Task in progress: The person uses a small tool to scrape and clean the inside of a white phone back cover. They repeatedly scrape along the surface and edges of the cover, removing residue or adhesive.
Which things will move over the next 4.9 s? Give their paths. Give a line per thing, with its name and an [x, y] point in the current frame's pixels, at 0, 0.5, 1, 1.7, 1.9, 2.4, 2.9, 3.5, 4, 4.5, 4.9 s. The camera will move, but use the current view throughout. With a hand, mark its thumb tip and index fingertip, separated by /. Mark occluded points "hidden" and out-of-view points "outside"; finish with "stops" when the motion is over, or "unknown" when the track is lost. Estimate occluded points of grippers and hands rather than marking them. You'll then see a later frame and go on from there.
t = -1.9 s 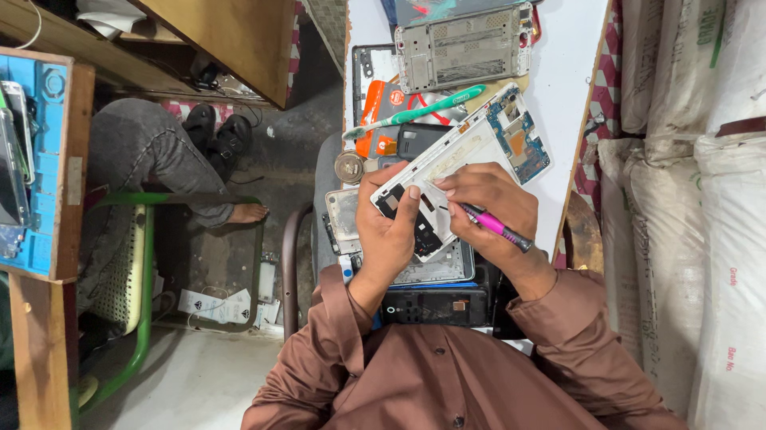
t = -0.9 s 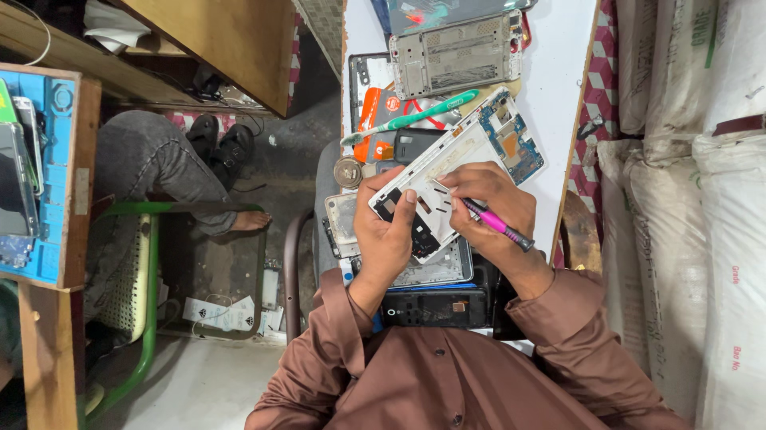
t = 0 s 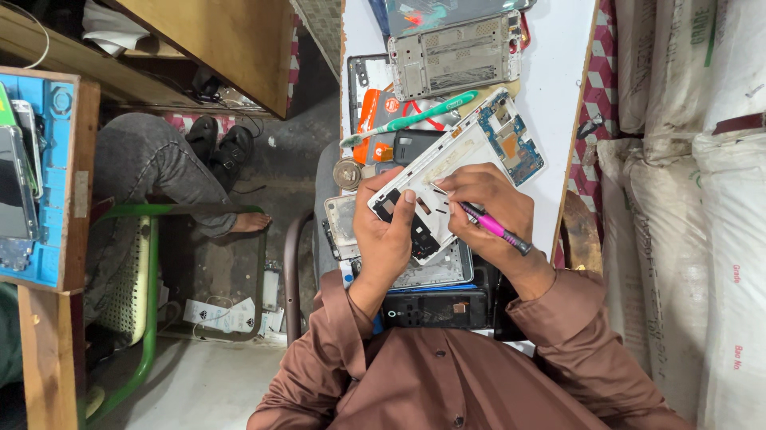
pink and black precision screwdriver: [483, 220] [497, 206] [486, 215] [493, 208] [501, 203] [488, 215] [494, 213] [491, 210] [493, 212] [494, 216] [498, 210]

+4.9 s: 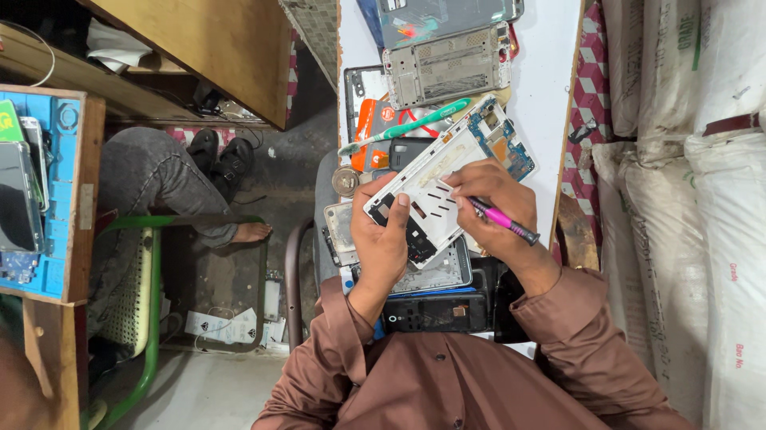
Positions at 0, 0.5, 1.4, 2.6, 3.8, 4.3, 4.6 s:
pink and black precision screwdriver: [490, 211] [488, 213] [483, 213] [483, 213] [486, 205] [493, 206] [472, 218]
right hand: [458, 198]/[460, 189] [456, 199]/[460, 190] [452, 202]/[453, 191] [450, 198]/[454, 189] [453, 191]/[454, 182] [457, 192]/[458, 184] [437, 208]/[441, 200]

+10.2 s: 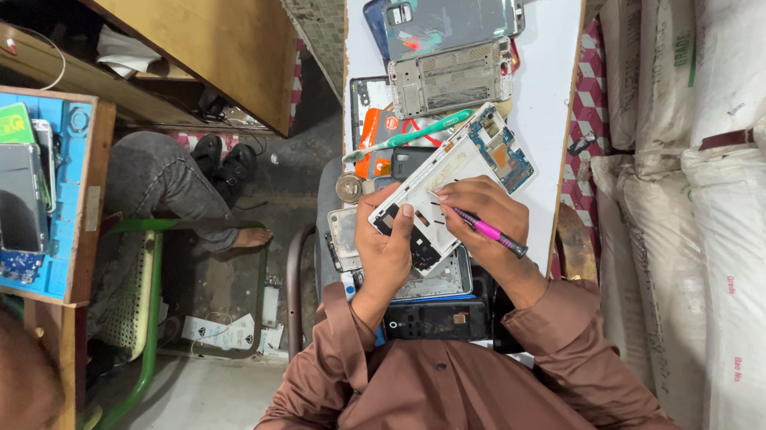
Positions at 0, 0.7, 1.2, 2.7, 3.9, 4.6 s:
pink and black precision screwdriver: [479, 226] [482, 218] [483, 220] [487, 219] [492, 218] [493, 213]
right hand: [443, 206]/[444, 194] [447, 202]/[449, 193] [448, 207]/[450, 197] [452, 204]/[455, 194] [454, 197]/[463, 190] [455, 194]/[464, 187]

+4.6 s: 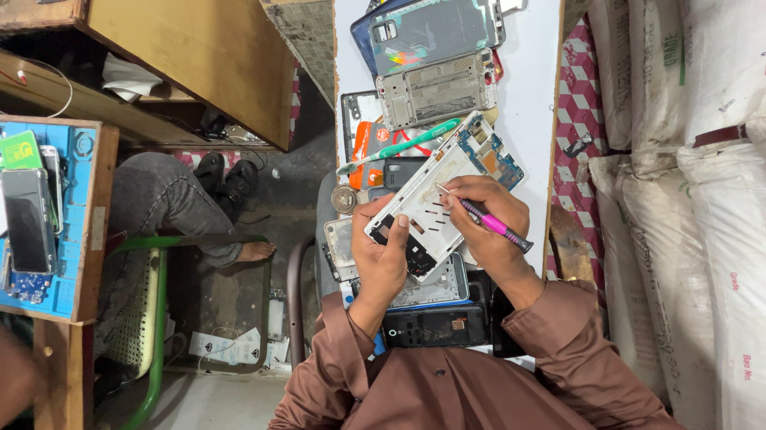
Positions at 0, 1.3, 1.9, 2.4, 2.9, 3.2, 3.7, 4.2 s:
pink and black precision screwdriver: [485, 217] [482, 222] [475, 232] [469, 232] [477, 224] [484, 222] [465, 229] [477, 219]
right hand: [447, 199]/[455, 193] [445, 199]/[451, 192] [438, 213]/[442, 205] [433, 211]/[434, 200] [441, 204]/[447, 198] [443, 206]/[447, 199] [430, 211]/[432, 204] [438, 195]/[444, 189]

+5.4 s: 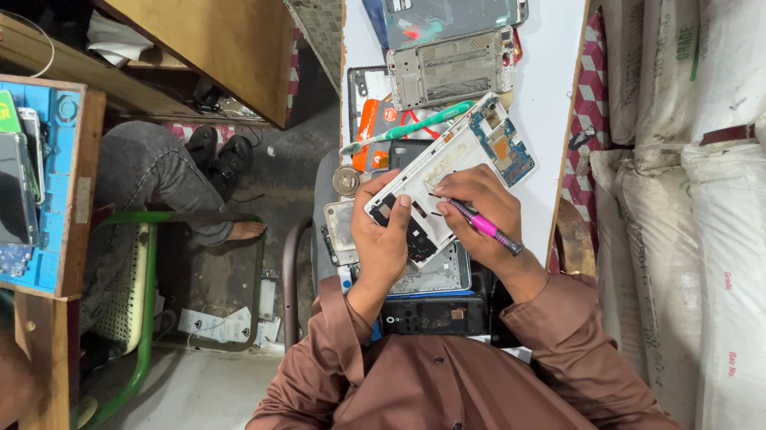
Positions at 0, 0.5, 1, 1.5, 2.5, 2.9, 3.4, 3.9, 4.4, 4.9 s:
pink and black precision screwdriver: [475, 220] [482, 216] [486, 214] [494, 209] [479, 223] [471, 221] [473, 231] [472, 226] [464, 230] [470, 223]
left hand: [406, 197]/[395, 178] [408, 201]/[396, 176] [408, 201]/[396, 177] [408, 202]/[396, 177] [405, 200]/[398, 177] [391, 198]/[394, 177] [382, 197]/[395, 176] stops
right hand: [439, 203]/[442, 189] [444, 193]/[449, 186] [448, 189]/[456, 184] [456, 186]/[461, 183] [437, 207]/[446, 200] [428, 210]/[437, 198] [429, 219]/[436, 213] [431, 218]/[438, 210] [424, 226]/[430, 213] [427, 213]/[436, 199]

